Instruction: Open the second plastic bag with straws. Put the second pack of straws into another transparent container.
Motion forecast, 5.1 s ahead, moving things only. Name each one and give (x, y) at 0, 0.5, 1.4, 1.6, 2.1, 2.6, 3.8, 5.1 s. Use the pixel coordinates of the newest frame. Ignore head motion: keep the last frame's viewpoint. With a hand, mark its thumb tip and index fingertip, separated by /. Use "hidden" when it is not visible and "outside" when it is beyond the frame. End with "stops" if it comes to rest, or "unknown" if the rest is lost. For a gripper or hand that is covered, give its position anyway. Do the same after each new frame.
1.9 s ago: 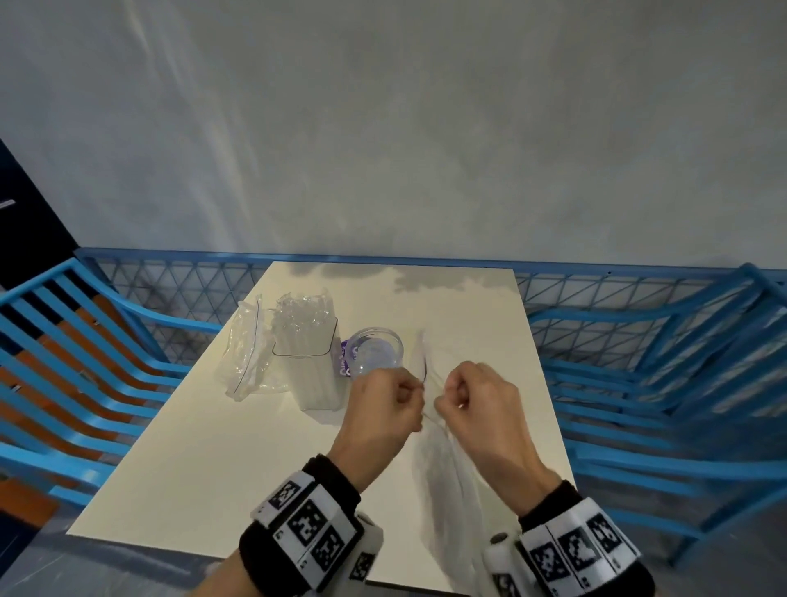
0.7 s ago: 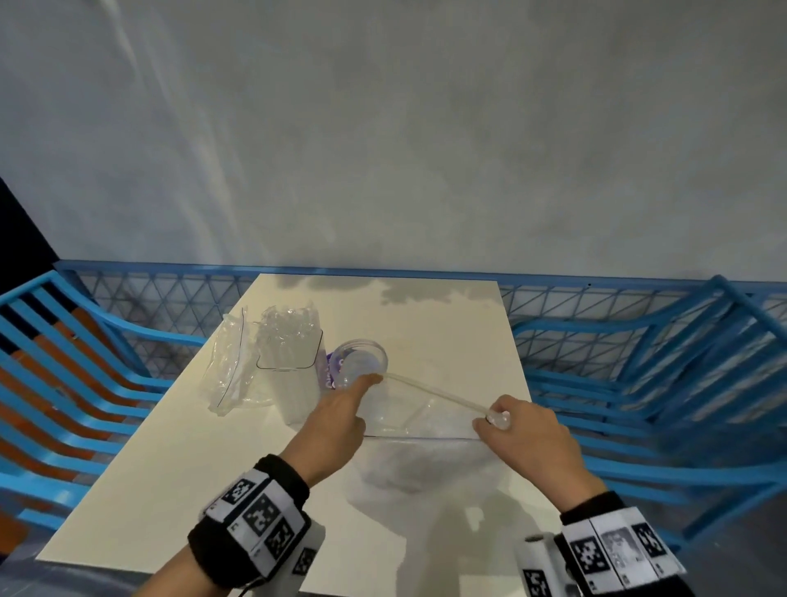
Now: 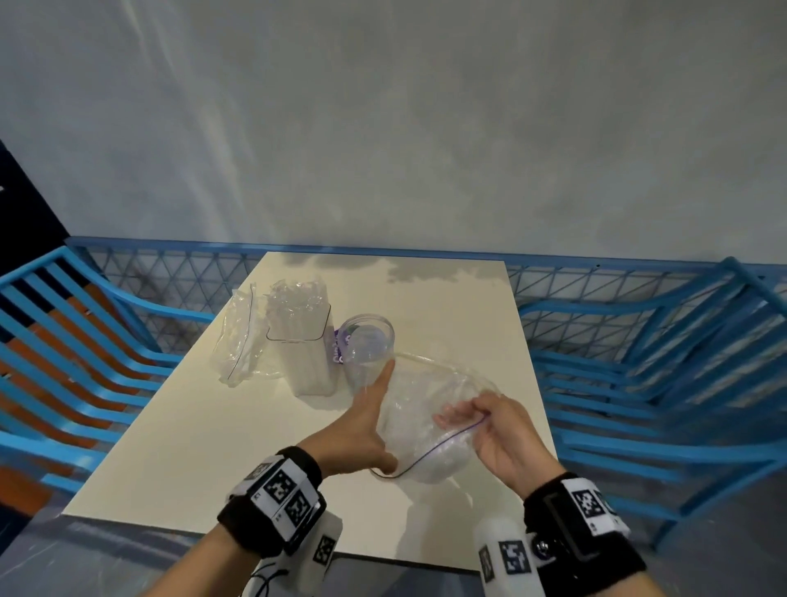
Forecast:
clear zip plastic bag: (428, 418) (429, 430) (398, 438) (400, 451) (381, 435) (357, 438) (351, 407) (348, 424)
bunch of white wrapped straws: (421, 421) (419, 420) (389, 419) (398, 441) (372, 401) (346, 402) (404, 214) (352, 316)
left hand: (391, 464)/(398, 362) (422, 456)/(387, 385) (398, 484)/(383, 371) (393, 505)/(394, 398) (367, 421)/(343, 377) (353, 395)/(339, 389) (330, 415)/(310, 379) (336, 422)/(316, 379)
right hand: (473, 405)/(470, 397) (466, 436)/(447, 413) (427, 419)/(417, 428) (419, 415)/(417, 426) (418, 401)/(420, 368) (352, 483)/(352, 375) (399, 176)/(398, 171) (351, 387)/(349, 383)

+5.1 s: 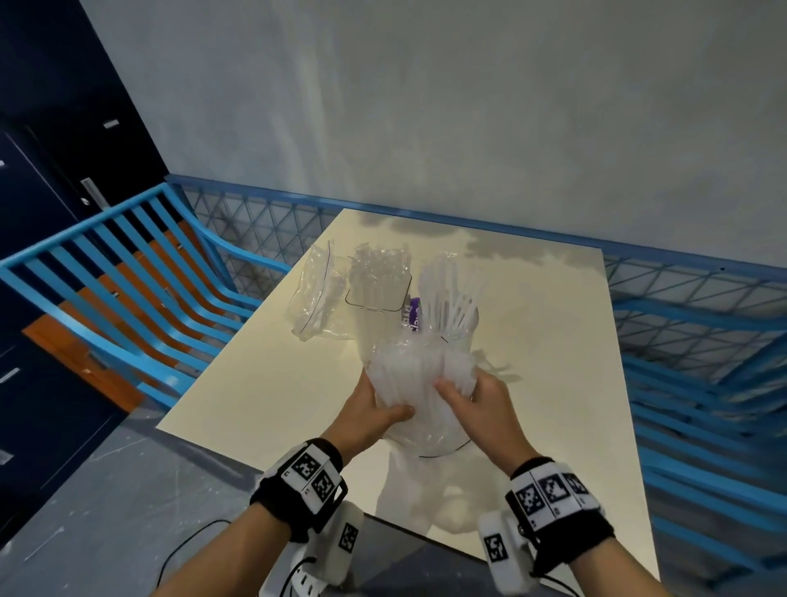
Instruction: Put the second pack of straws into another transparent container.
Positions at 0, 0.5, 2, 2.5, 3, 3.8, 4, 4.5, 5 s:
clear zip plastic bag: (428, 416) (442, 406) (436, 421) (440, 404) (430, 402) (428, 397) (426, 398) (436, 402) (440, 410)
bunch of white wrapped straws: (448, 302) (509, 318) (451, 307) (502, 324) (477, 325) (475, 273) (462, 288) (455, 291) (455, 291)
left hand: (415, 411)/(395, 359) (419, 409)/(395, 358) (423, 418)/(405, 367) (415, 409)/(401, 362) (417, 398)/(398, 354) (403, 392)/(388, 355) (400, 395)/(387, 359) (408, 396)/(394, 356) (426, 410)/(413, 364)
right hand: (436, 378)/(436, 375) (506, 275)/(498, 278) (441, 386)/(444, 376) (496, 281)/(493, 281) (439, 286)/(437, 280) (455, 237)/(465, 245) (441, 272)/(454, 268) (421, 355)/(437, 327) (451, 366)/(451, 357)

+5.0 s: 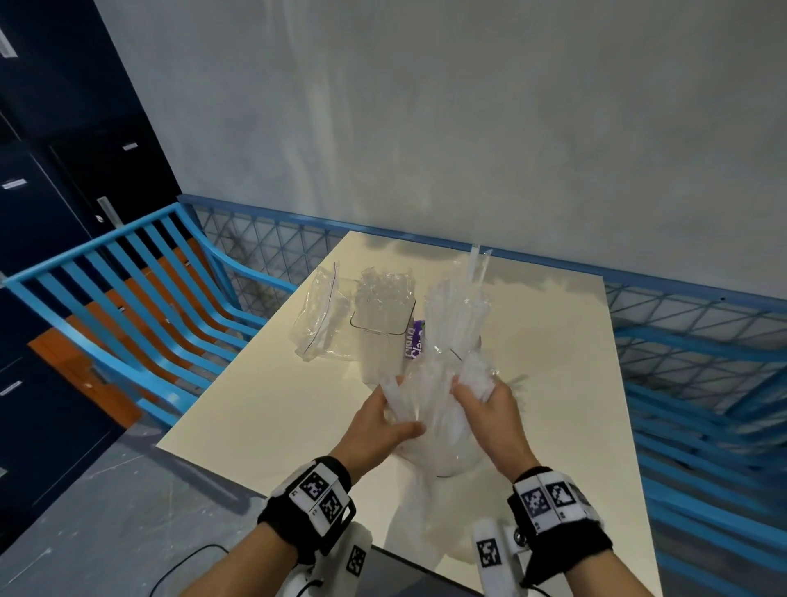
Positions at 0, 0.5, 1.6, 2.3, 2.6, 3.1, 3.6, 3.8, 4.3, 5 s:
clear zip plastic bag: (440, 428) (437, 416) (432, 416) (431, 420) (431, 414) (435, 409) (440, 408) (436, 415) (429, 431) (435, 395)
bunch of white wrapped straws: (457, 314) (529, 261) (454, 317) (454, 312) (454, 312) (454, 312) (454, 312) (454, 312) (456, 386) (476, 387)
left hand: (426, 427)/(415, 382) (413, 423)/(401, 381) (403, 422)/(391, 381) (401, 421)/(394, 383) (406, 417)/(397, 378) (405, 412)/(399, 375) (414, 411)/(404, 372) (423, 416)/(409, 368) (420, 417)/(422, 382) (400, 380)/(409, 386)
right hand: (451, 384)/(452, 376) (528, 217)/(522, 218) (453, 276)/(452, 274) (445, 264)/(461, 229) (434, 280)/(428, 281) (449, 280)/(454, 261) (444, 360)/(447, 347) (417, 421)/(432, 361) (425, 396)/(427, 381) (454, 390)/(447, 364)

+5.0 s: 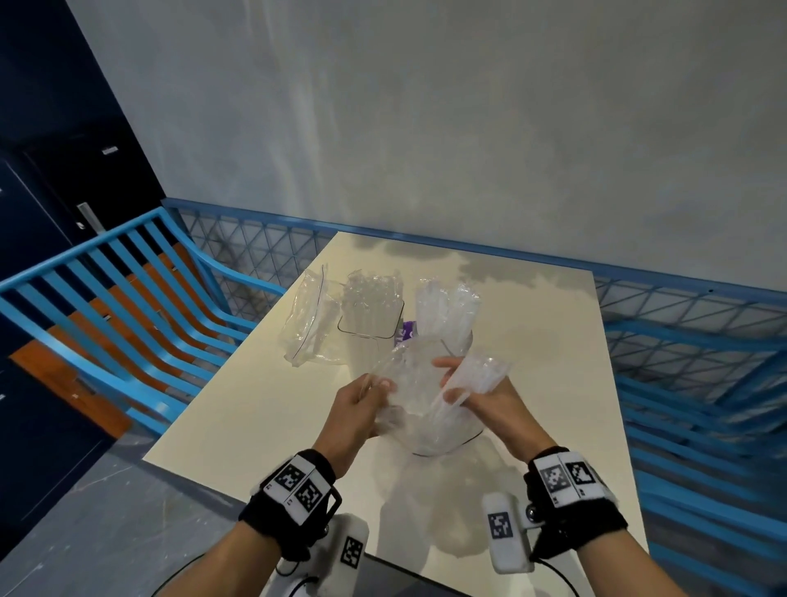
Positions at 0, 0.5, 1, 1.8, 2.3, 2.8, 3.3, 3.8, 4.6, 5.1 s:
clear zip plastic bag: (424, 400) (407, 399) (389, 378) (347, 425) (347, 425) (347, 425) (347, 425) (347, 425) (334, 436) (324, 444)
bunch of white wrapped straws: (465, 391) (450, 390) (517, 315) (461, 288) (449, 323) stops
left hand: (388, 386)/(398, 392) (376, 373)/(380, 377) (352, 363)/(336, 362) (343, 412)/(354, 396) unknown
right hand: (443, 395)/(435, 369) (407, 402)/(413, 404) (511, 278)/(515, 285) (425, 263)/(444, 264) unknown

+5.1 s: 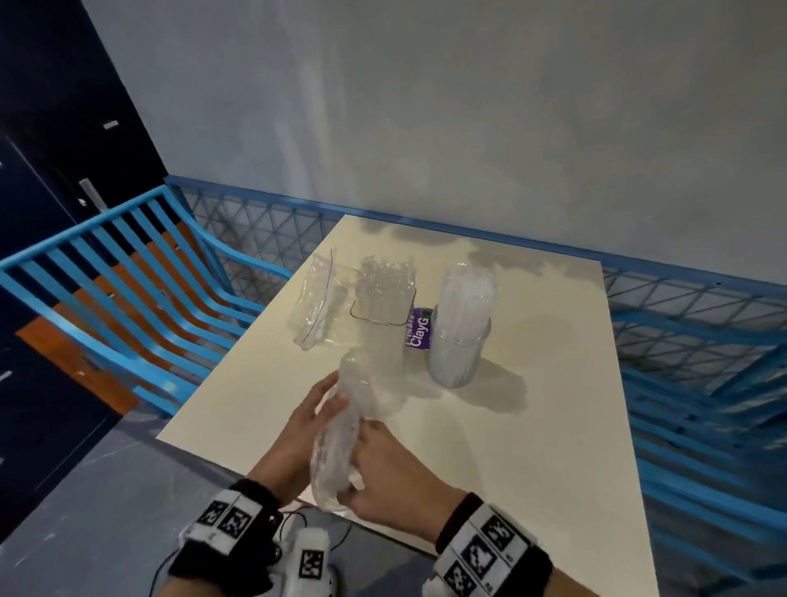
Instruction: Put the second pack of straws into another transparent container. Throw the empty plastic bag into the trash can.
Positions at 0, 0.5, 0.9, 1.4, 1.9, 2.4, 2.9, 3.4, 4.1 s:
clear zip plastic bag: (341, 428) (206, 322) (198, 307) (232, 290) (209, 282) (184, 251) (227, 250) hidden hidden
clear zip plastic bag: (322, 302) (322, 302) (332, 299) (241, 251) (226, 262) (190, 246) (233, 250) hidden hidden
left hand: (344, 401)/(347, 379) (206, 314)/(188, 292) (194, 299)/(187, 278) (254, 313)/(246, 269) (227, 292)/(228, 275) (194, 242)/(196, 240) (210, 282)/(221, 232) unknown
right hand: (338, 486)/(323, 451) (291, 349)/(282, 336) (304, 342)/(311, 326) (235, 269)/(254, 264) (209, 255)/(227, 244) (173, 254)/(206, 219) (228, 267)/(240, 240) unknown

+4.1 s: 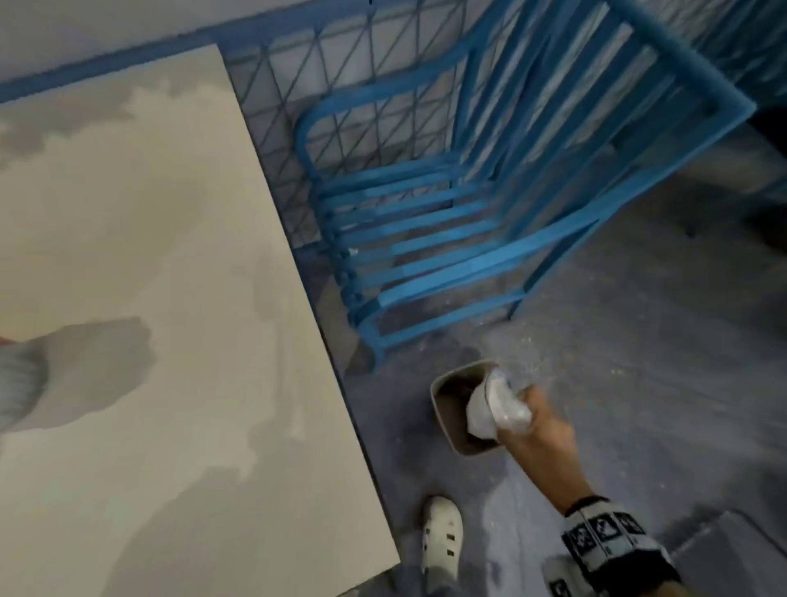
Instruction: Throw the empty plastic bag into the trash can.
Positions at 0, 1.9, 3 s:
round transparent container: (17, 384) (17, 384) outside

